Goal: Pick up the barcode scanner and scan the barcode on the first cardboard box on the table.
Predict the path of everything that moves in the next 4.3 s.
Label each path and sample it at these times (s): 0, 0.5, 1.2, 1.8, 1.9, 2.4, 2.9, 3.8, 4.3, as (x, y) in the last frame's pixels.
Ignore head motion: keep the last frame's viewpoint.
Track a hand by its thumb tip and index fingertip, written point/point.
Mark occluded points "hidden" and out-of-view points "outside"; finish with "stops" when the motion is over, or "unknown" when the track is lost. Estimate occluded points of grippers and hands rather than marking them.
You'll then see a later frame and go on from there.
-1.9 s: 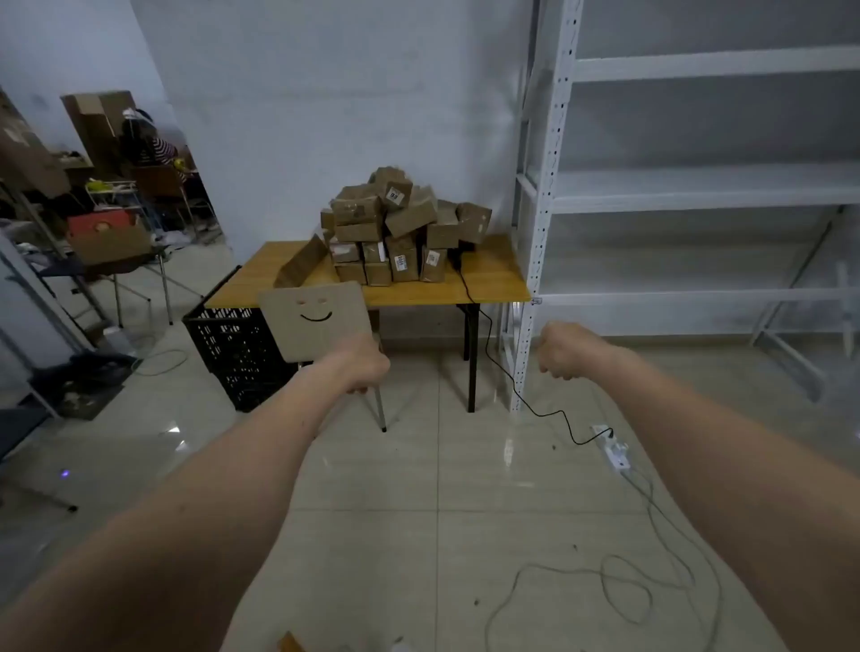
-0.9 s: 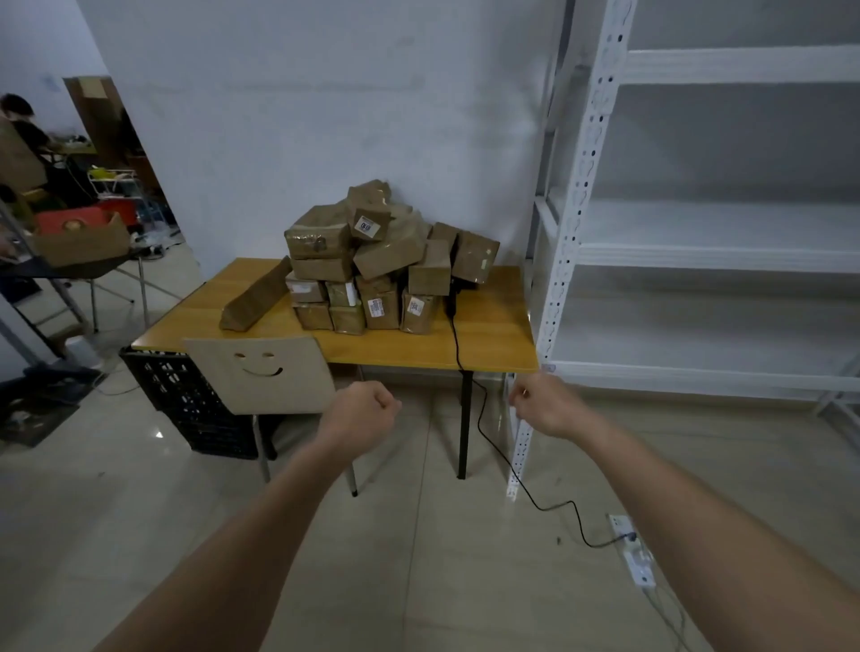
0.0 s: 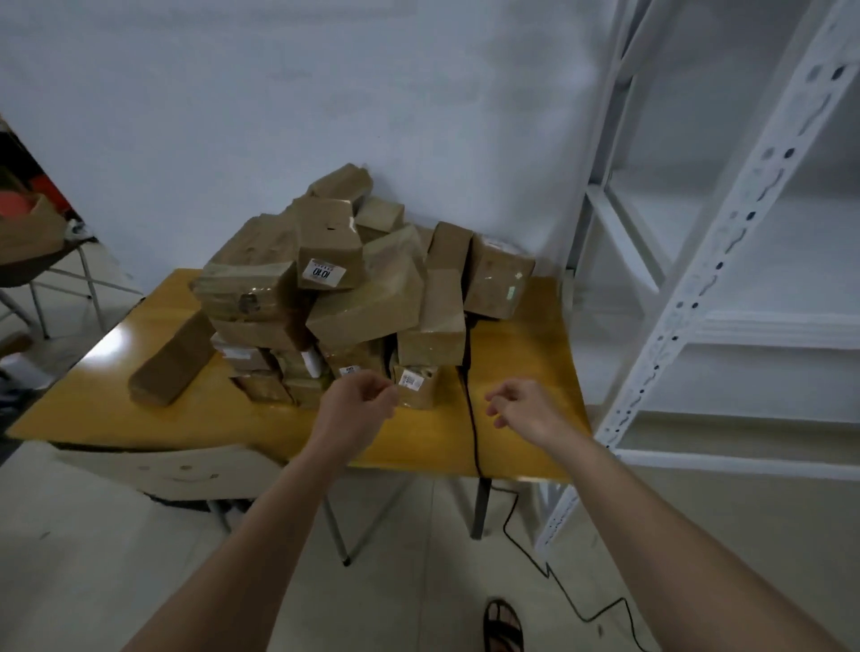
black corded barcode scanner: (466, 344) (466, 344) (463, 340) (518, 332) (529, 323) (555, 301) (561, 303) (557, 357) (564, 361)
cardboard box labeled 3-2-4: (497, 278) (497, 278) (497, 278) (497, 278) (497, 278) (488, 276) (488, 278) (505, 398) (525, 403)
left hand: (397, 386)/(399, 398) (443, 297)/(449, 285) (437, 297)/(445, 273) (489, 307)/(476, 273) (505, 305)/(483, 271) (520, 297)/(470, 274) (519, 300)/(477, 280) (516, 373)/(472, 330) (501, 363)/(489, 342)
right hand: (493, 397)/(485, 404) (490, 346)/(486, 344) (449, 351)/(454, 358) (501, 342)/(502, 344) (511, 333)/(513, 331) (536, 315)/(542, 309) (540, 314)/(545, 310) (538, 373)/(540, 365) (551, 380)/(550, 361)

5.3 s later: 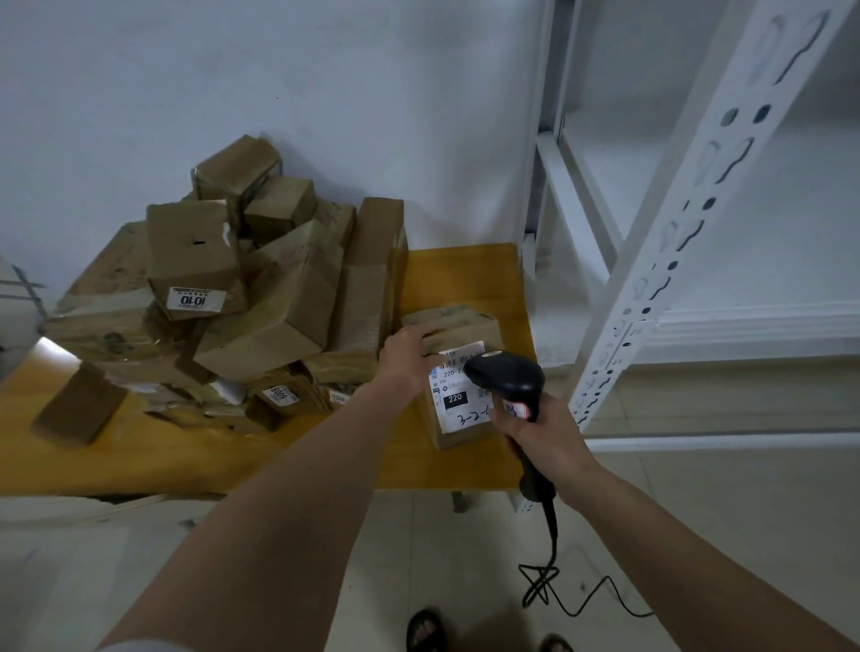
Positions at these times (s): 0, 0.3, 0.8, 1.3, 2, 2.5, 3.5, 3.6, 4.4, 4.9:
black corded barcode scanner: (520, 407) (520, 418) (525, 407) (514, 370) (514, 430) (788, 609) outside outside hidden hidden
cardboard box labeled 3-2-4: (457, 374) (455, 371) (453, 369) (447, 365) (450, 416) (684, 608) outside outside hidden hidden
left hand: (442, 357)/(438, 326) (416, 340)/(424, 314) (417, 334)/(424, 312) (427, 386)/(405, 365) (436, 415)/(424, 375) (609, 566)/(610, 536) outside outside outside outside
right hand: (491, 413)/(496, 411) (494, 427)/(498, 428) (493, 413)/(500, 405) (490, 385)/(496, 377) (485, 439)/(494, 430) (733, 610)/(743, 598) outside outside outside outside

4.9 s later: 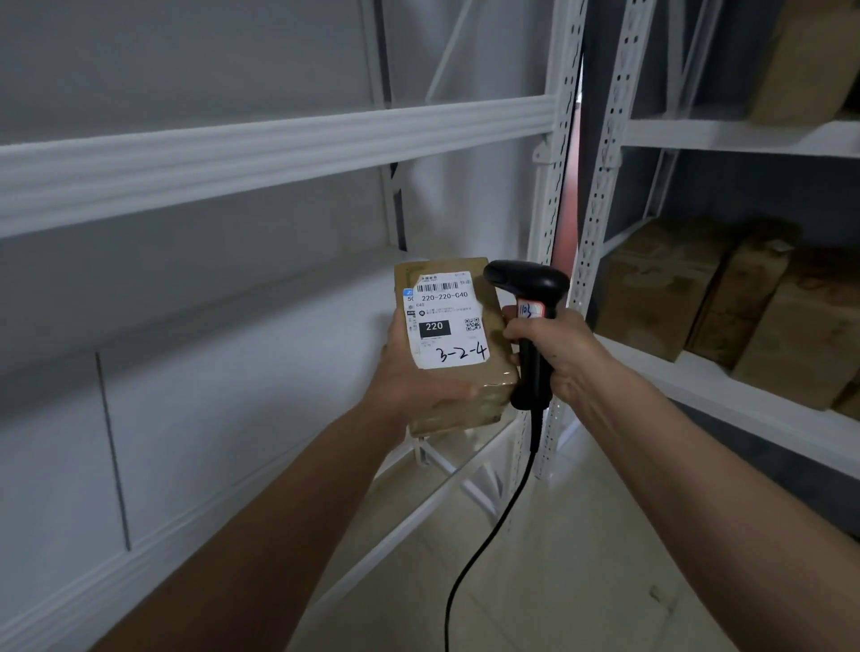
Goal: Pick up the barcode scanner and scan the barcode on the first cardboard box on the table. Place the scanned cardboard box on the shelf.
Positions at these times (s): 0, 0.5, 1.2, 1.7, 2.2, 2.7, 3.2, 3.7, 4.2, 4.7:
black corded barcode scanner: (533, 320) (535, 237) (552, 245) (554, 248) (493, 269) (320, 437) outside hidden hidden hidden
cardboard box labeled 3-2-4: (453, 345) (483, 270) (505, 240) (507, 243) (518, 242) (518, 242) hidden hidden hidden hidden
left hand: (480, 395)/(436, 313) (490, 292)/(459, 253) (503, 259)/(470, 236) (517, 257)/(488, 229) (445, 311)/(414, 289) (265, 505)/(215, 502) unknown
right hand: (504, 335)/(503, 318) (509, 251)/(510, 237) (531, 253)/(539, 237) (531, 257)/(536, 244) (471, 280)/(475, 270) (316, 462)/(314, 459) outside unknown

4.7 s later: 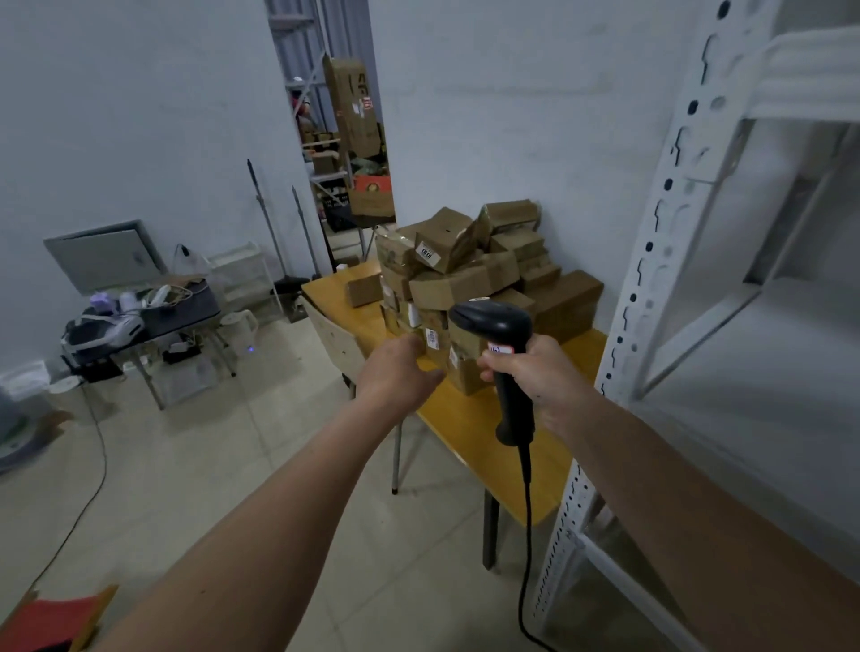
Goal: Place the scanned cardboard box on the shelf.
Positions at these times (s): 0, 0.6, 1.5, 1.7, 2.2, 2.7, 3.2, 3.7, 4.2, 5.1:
black corded barcode scanner: (504, 358) (466, 283) (496, 269) (511, 257) (527, 262) (542, 276) (538, 283) (536, 306) (540, 309) (566, 352)
small cardboard box labeled 2-2-3: (445, 239) (437, 229) (452, 220) (482, 221) (506, 257) (525, 268) (521, 246) (508, 242) (507, 238) (524, 287)
left hand: (445, 365)/(425, 337) (436, 267)/(412, 236) (456, 228)/(425, 226) (459, 222)/(463, 235) (463, 267)/(490, 277) (491, 265)/(502, 271) (484, 261)/(493, 263) (487, 269)/(492, 257) (487, 267)/(491, 254) (488, 320)/(496, 306)
right hand: (484, 360)/(483, 355) (451, 283)/(454, 280) (479, 264)/(485, 264) (496, 252)/(500, 251) (511, 260)/(512, 251) (524, 274)/(529, 259) (520, 286)/(523, 277) (512, 307)/(515, 300) (514, 306)/(520, 300) (532, 351)/(540, 345)

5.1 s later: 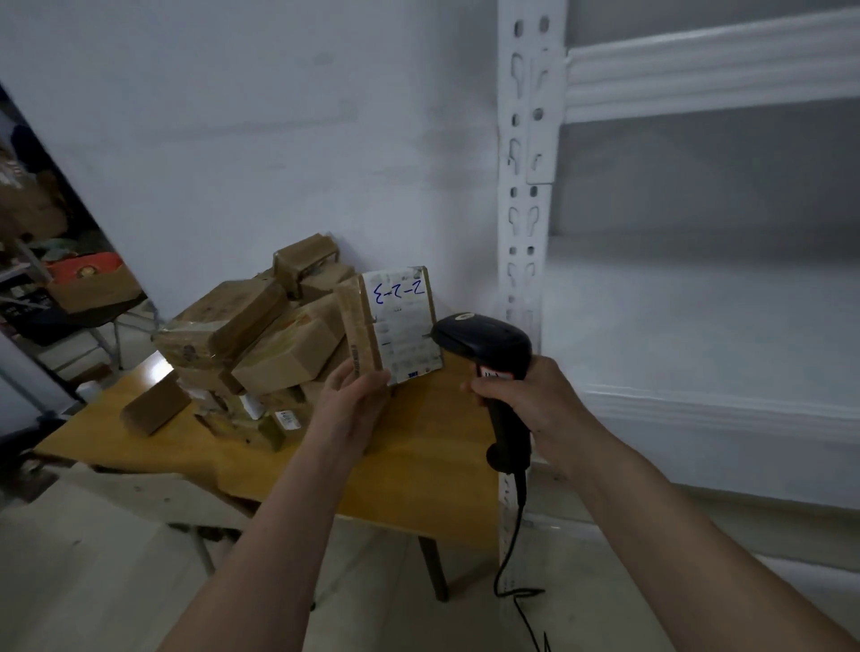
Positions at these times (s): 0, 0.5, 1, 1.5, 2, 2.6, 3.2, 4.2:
black corded barcode scanner: (496, 376) (620, 478) outside hidden hidden outside hidden outside
small cardboard box labeled 2-2-3: (392, 325) (489, 414) outside outside outside outside outside outside
left hand: (388, 379)/(376, 357) (471, 470)/(480, 435) outside/(830, 411) outside outside outside outside outside
right hand: (464, 391)/(467, 381) (575, 479)/(586, 465) outside unknown

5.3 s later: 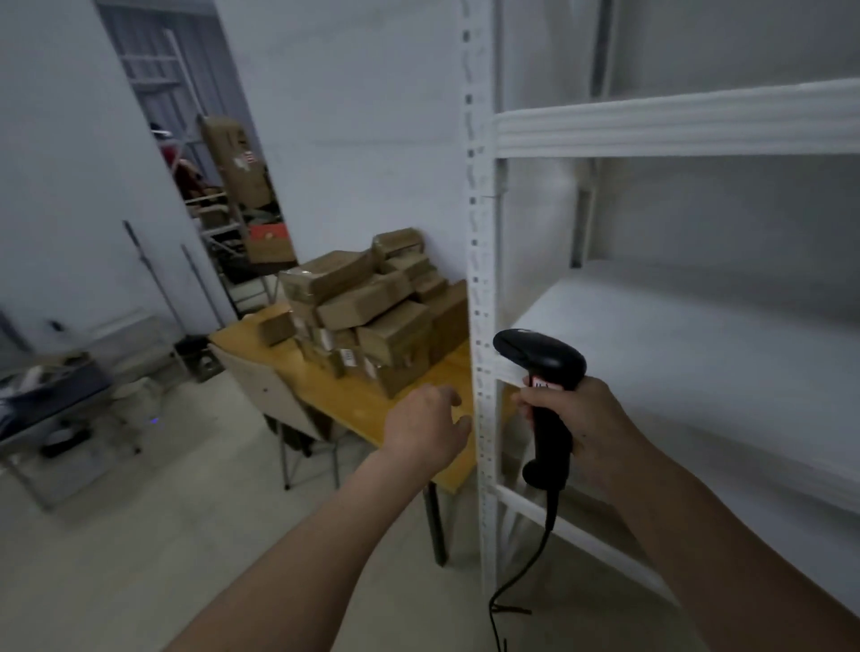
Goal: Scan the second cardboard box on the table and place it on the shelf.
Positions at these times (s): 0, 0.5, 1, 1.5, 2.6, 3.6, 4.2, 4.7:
black corded barcode scanner: (547, 393) (376, 356) (350, 307) (377, 303) (383, 290) (376, 282) (380, 285) (385, 335)
flat wide cardboard box with yellowish label: (364, 300) (364, 300) (364, 300) (363, 296) (357, 247) (366, 251) (383, 275) (414, 320)
left hand: (471, 409)/(459, 394) (315, 374)/(307, 365) (305, 313)/(302, 300) (341, 318)/(342, 285) (330, 245)/(322, 238) (328, 250)/(333, 235) (338, 268)/(354, 248) (364, 297)/(397, 276)
right hand: (516, 399)/(519, 393) (351, 364)/(357, 359) (333, 313)/(336, 312) (360, 302)/(367, 302) (370, 289)/(377, 290) (361, 281)/(369, 274) (367, 286)/(370, 285) (376, 333)/(382, 332)

